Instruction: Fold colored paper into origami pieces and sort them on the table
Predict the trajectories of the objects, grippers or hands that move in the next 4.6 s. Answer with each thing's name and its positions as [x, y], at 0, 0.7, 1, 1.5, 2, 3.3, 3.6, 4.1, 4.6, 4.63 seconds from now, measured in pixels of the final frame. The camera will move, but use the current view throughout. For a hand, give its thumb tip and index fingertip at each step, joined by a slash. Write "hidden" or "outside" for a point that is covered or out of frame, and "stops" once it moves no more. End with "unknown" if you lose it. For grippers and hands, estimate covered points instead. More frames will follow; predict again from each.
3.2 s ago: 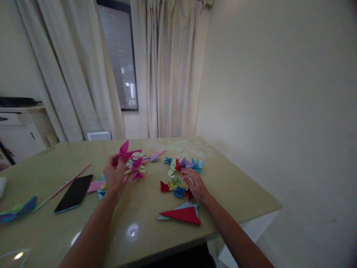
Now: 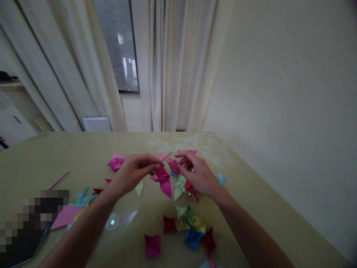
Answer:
magenta paper crane: [163, 179] [167, 189] stops
pink paper crane: [174, 166] [177, 164] [173, 168] [172, 175] [173, 180] hidden [168, 180] stops
light blue origami star box: [128, 171] [128, 171] [128, 171] [128, 171] hidden [170, 188] [168, 210] [177, 251] stops
pale green paper pinwheel: [128, 184] [128, 184] [128, 184] [128, 184] [128, 184] [128, 184] [128, 184] [139, 185] [168, 167] [170, 162]
left hand: [160, 166]/[162, 164] [171, 170]/[174, 162] [171, 168]/[171, 166] [171, 171]/[169, 173] [138, 166]/[140, 165] [171, 182]/[172, 184] [138, 173]/[141, 171] [137, 182]/[142, 179] [165, 172]/[168, 165] [168, 172]/[171, 164]
right hand: [176, 165]/[174, 157] [179, 170]/[176, 153] [177, 167]/[173, 163] [176, 169]/[173, 160] [180, 173]/[177, 173] [170, 184]/[170, 181] [174, 206]/[174, 207] [173, 207]/[169, 210] [162, 187]/[161, 165] [162, 181]/[162, 165]

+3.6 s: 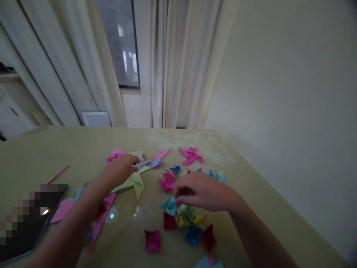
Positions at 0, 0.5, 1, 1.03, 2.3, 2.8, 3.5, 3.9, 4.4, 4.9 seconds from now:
light blue origami star box: [169, 206] [177, 246] stops
pale green paper pinwheel: [134, 182] [139, 180] [169, 164] [171, 159] [193, 153] stops
lavender paper crane: [156, 162] [156, 162] hidden hidden [174, 156] [183, 169] [180, 179] stops
pink paper airplane: [162, 154] [162, 154] [162, 154] [162, 154] [162, 154] [163, 152] [161, 158] [176, 150] [205, 233] outside
left hand: [139, 168]/[142, 167] [137, 178]/[142, 175] [167, 169]/[169, 161] [169, 168]/[172, 161] [173, 162]/[173, 161] [159, 157]/[161, 155] [153, 161]/[153, 164] [172, 157]/[173, 158] [160, 182]/[166, 174] outside
right hand: [175, 202]/[175, 203] [173, 203]/[170, 206] [163, 183]/[163, 162] [164, 178]/[164, 161] [178, 161]/[176, 155] [188, 166]/[182, 165] [186, 158]/[184, 159] [177, 161]/[177, 151] [196, 205]/[196, 205] outside/[192, 262]

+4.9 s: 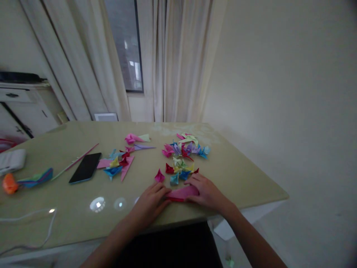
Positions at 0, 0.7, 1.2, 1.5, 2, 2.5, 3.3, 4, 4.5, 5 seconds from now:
lavender paper airplane: [140, 147] [142, 148] [149, 160] [149, 158] [162, 175] [178, 202] [182, 209] [186, 200] [190, 200] [183, 198]
left hand: [168, 200]/[172, 196] [144, 152]/[145, 148] [148, 160]/[147, 159] [149, 157]/[148, 157] [160, 171]/[157, 164] [175, 197]/[170, 195] [177, 203]/[169, 198] [171, 202]/[169, 192] [167, 198]/[174, 193] [168, 198]/[173, 194]
right hand: [184, 201]/[183, 188] [180, 211]/[178, 192] [182, 205]/[178, 189] [182, 205]/[180, 193] [181, 206]/[180, 195] [186, 206]/[180, 183] [192, 211]/[185, 205] [203, 200]/[189, 194] [202, 195]/[194, 188] [188, 207]/[184, 197]

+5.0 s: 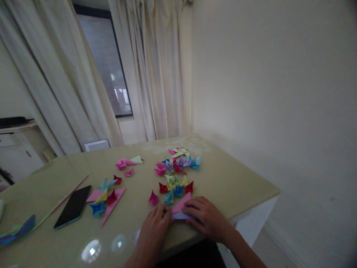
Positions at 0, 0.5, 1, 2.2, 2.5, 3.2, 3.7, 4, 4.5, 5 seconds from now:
pink paper airplane: [181, 205] [181, 205] [177, 213] hidden hidden hidden hidden hidden hidden hidden
pink paper airplane: [114, 203] [114, 203] [114, 203] [114, 203] [114, 203] [114, 203] [114, 203] [114, 203] [108, 200] [133, 191]
left hand: [166, 219]/[172, 213] [165, 221]/[173, 212] [165, 222]/[173, 218] [168, 223]/[173, 217] [175, 215]/[177, 218] [173, 222]/[180, 210] [173, 224]/[175, 223] [138, 204]/[139, 206] [103, 218]/[111, 214] [124, 204]/[125, 198]
right hand: [186, 223]/[181, 213] [188, 219]/[184, 210] [191, 215]/[182, 207] [184, 223]/[180, 213] [184, 227]/[181, 212] [183, 205]/[181, 187] [179, 221]/[176, 213] [190, 208]/[188, 208] [184, 213]/[180, 214] [183, 213]/[180, 215]

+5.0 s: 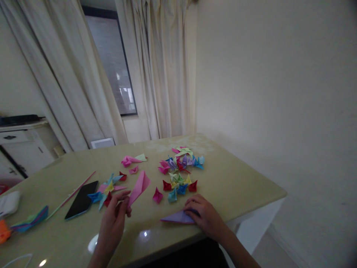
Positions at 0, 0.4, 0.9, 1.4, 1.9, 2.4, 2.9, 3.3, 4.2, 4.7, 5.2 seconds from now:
pink paper airplane: [138, 187] [175, 194] [188, 209] [185, 211] [182, 211] stops
yellow origami star box: [109, 188] [109, 188] [109, 188] [109, 188] [127, 182] [141, 177] [165, 186] [196, 174] [203, 181] stops
pink paper airplane: [104, 188] [104, 188] [104, 188] [104, 188] [104, 188] [104, 188] [104, 188] [115, 189] [132, 190] [131, 174] [173, 219]
left hand: [130, 198]/[131, 193] [158, 205]/[166, 198] [167, 218]/[179, 209] [171, 216]/[178, 213] [113, 185]/[113, 183] [141, 180]/[143, 175] [163, 190]/[165, 181] [121, 181]/[120, 178] [132, 188]/[129, 190] [133, 175]/[129, 171] [169, 208]/[171, 198]
right hand: [186, 211]/[183, 212] [188, 207]/[187, 197] [195, 210]/[184, 207] [194, 212]/[182, 204] [186, 218]/[182, 205] [182, 201]/[178, 192] [172, 183]/[170, 184] [202, 177]/[201, 178] [206, 182]/[207, 180] [209, 180]/[209, 176] [180, 214]/[172, 203]

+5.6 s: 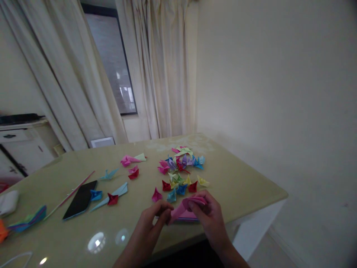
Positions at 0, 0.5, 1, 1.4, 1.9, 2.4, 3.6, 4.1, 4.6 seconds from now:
red origami star box: [113, 199] [113, 199] [113, 199] [114, 201] [131, 207] [186, 164] [195, 166] [193, 171] hidden
light blue paper airplane: [119, 191] [119, 191] [119, 191] [119, 191] [119, 191] [122, 189] [122, 193] [126, 191] [157, 188]
left hand: [172, 211]/[174, 213] [169, 210]/[170, 203] [160, 209]/[161, 203] [117, 199]/[120, 197] [137, 210]/[136, 189] [127, 193]/[126, 181] [123, 194]/[119, 192] [126, 191]/[125, 193] [161, 190]/[158, 181]
right hand: [189, 201]/[192, 202] [192, 200]/[194, 198] [192, 205]/[191, 199] [182, 202]/[180, 196] [137, 209]/[142, 189] [189, 161]/[192, 162] [198, 166]/[196, 164] [197, 170]/[194, 169] [188, 173]/[184, 168]

